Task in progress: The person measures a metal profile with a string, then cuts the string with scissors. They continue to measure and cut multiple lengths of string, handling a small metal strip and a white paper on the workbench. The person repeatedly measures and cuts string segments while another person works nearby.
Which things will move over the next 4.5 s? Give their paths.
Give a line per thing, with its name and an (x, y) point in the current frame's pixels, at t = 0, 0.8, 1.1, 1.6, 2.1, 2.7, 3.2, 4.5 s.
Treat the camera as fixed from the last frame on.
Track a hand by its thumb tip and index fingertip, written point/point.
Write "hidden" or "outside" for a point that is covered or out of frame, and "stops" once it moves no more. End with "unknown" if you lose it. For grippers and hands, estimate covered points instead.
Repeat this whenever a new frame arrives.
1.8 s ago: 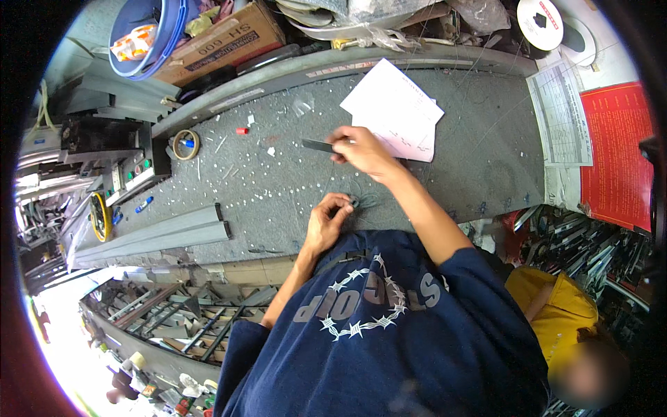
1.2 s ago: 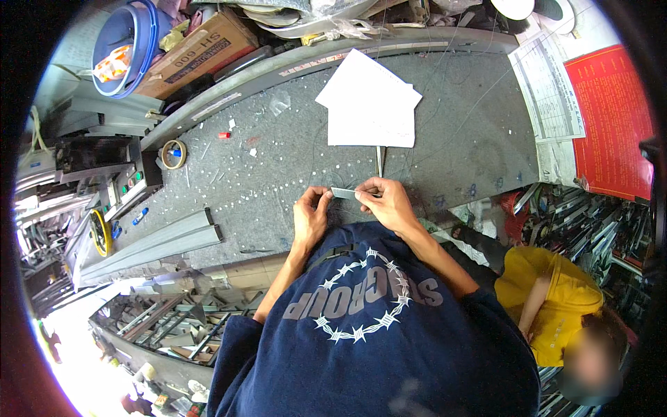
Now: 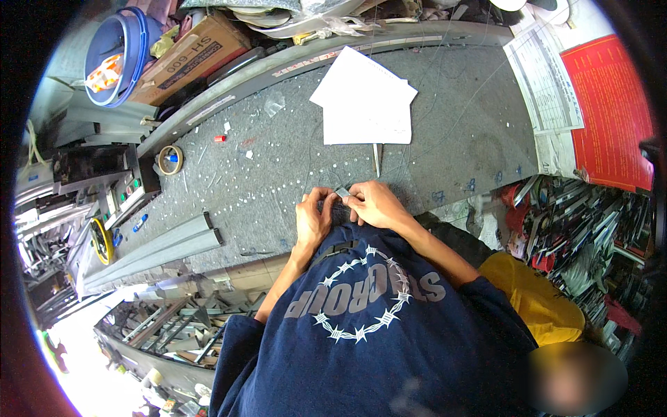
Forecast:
small flat metal blade strip: (345, 194) (343, 181) (421, 155) (349, 166) (308, 149) stops
bundle of thin grey strings: (338, 212) (340, 208) (330, 200) (333, 200) (324, 208) (324, 207) (315, 205) (274, 200)
left hand: (332, 197)/(329, 193) (335, 196)/(337, 191) (320, 193)/(322, 192) (320, 192)/(326, 194) (321, 192)/(327, 197) (319, 192)/(325, 196) (293, 181)/(301, 181) (244, 178)/(253, 173)
right hand: (346, 198)/(350, 207) (343, 189)/(350, 195) (414, 171)/(412, 182) (352, 168)/(357, 166) (321, 193)/(326, 188) (323, 189)/(323, 190) (337, 171)/(336, 166) (284, 193)/(285, 186)

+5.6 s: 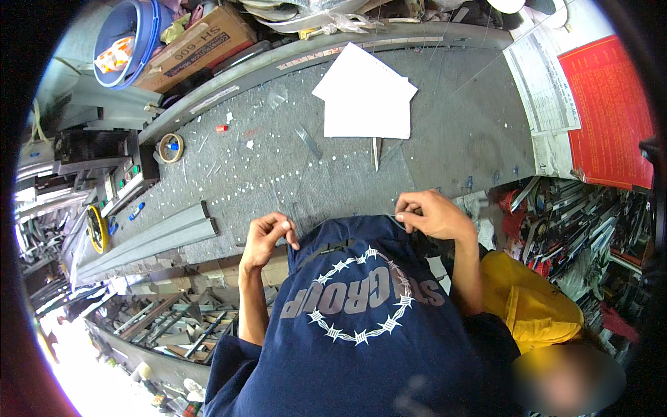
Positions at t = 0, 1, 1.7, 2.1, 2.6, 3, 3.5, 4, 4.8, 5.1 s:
bundle of thin grey strings: (339, 218) (294, 258) (283, 218) (253, 254) (281, 269) (263, 256) (231, 261) (233, 284) (210, 289) (219, 288)
left hand: (287, 222)/(290, 228) (281, 251)/(287, 255) (128, 291)/(128, 279) (124, 318)/(124, 309) (117, 316)/(115, 312) (127, 313)/(125, 310) (142, 292)/(141, 295) (240, 288)/(241, 281) (147, 312)/(154, 309) (134, 299)/(134, 297)
right hand: (399, 218)/(401, 217) (310, 281)/(299, 221) (455, 135)/(460, 141) (359, 221)/(361, 227) (419, 222)/(427, 225) (423, 214)/(418, 223) (299, 268)/(308, 267) (225, 286)/(234, 280) (297, 264)/(301, 266) (302, 289)/(306, 286)

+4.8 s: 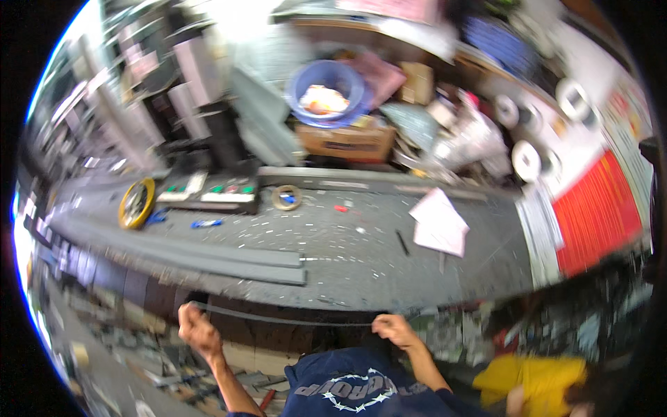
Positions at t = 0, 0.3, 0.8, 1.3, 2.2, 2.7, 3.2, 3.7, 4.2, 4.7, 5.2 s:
bundle of thin grey strings: (287, 321) (285, 328) (313, 299) (346, 317) (279, 330) (320, 314) (288, 336) (353, 333) (391, 299) (293, 345) (332, 333)
left hand: (187, 307)/(196, 310) (152, 289)/(153, 287) (198, 277)/(194, 271) (354, 326)/(347, 329) (175, 276)/(172, 269) (129, 280)/(134, 285) (185, 298)/(180, 300) (347, 327)/(342, 338) (194, 284)/(202, 297) (146, 300)/(153, 313) (101, 273)/(107, 278)
right hand: (374, 326)/(373, 330) (382, 340)/(380, 342) (416, 305)/(410, 313) (355, 325)/(355, 328) (355, 352)/(357, 355) (448, 307)/(447, 308) (355, 350)/(357, 355) (360, 331)/(363, 331) (495, 288)/(494, 291) (381, 349)/(381, 356) (467, 316)/(466, 322)

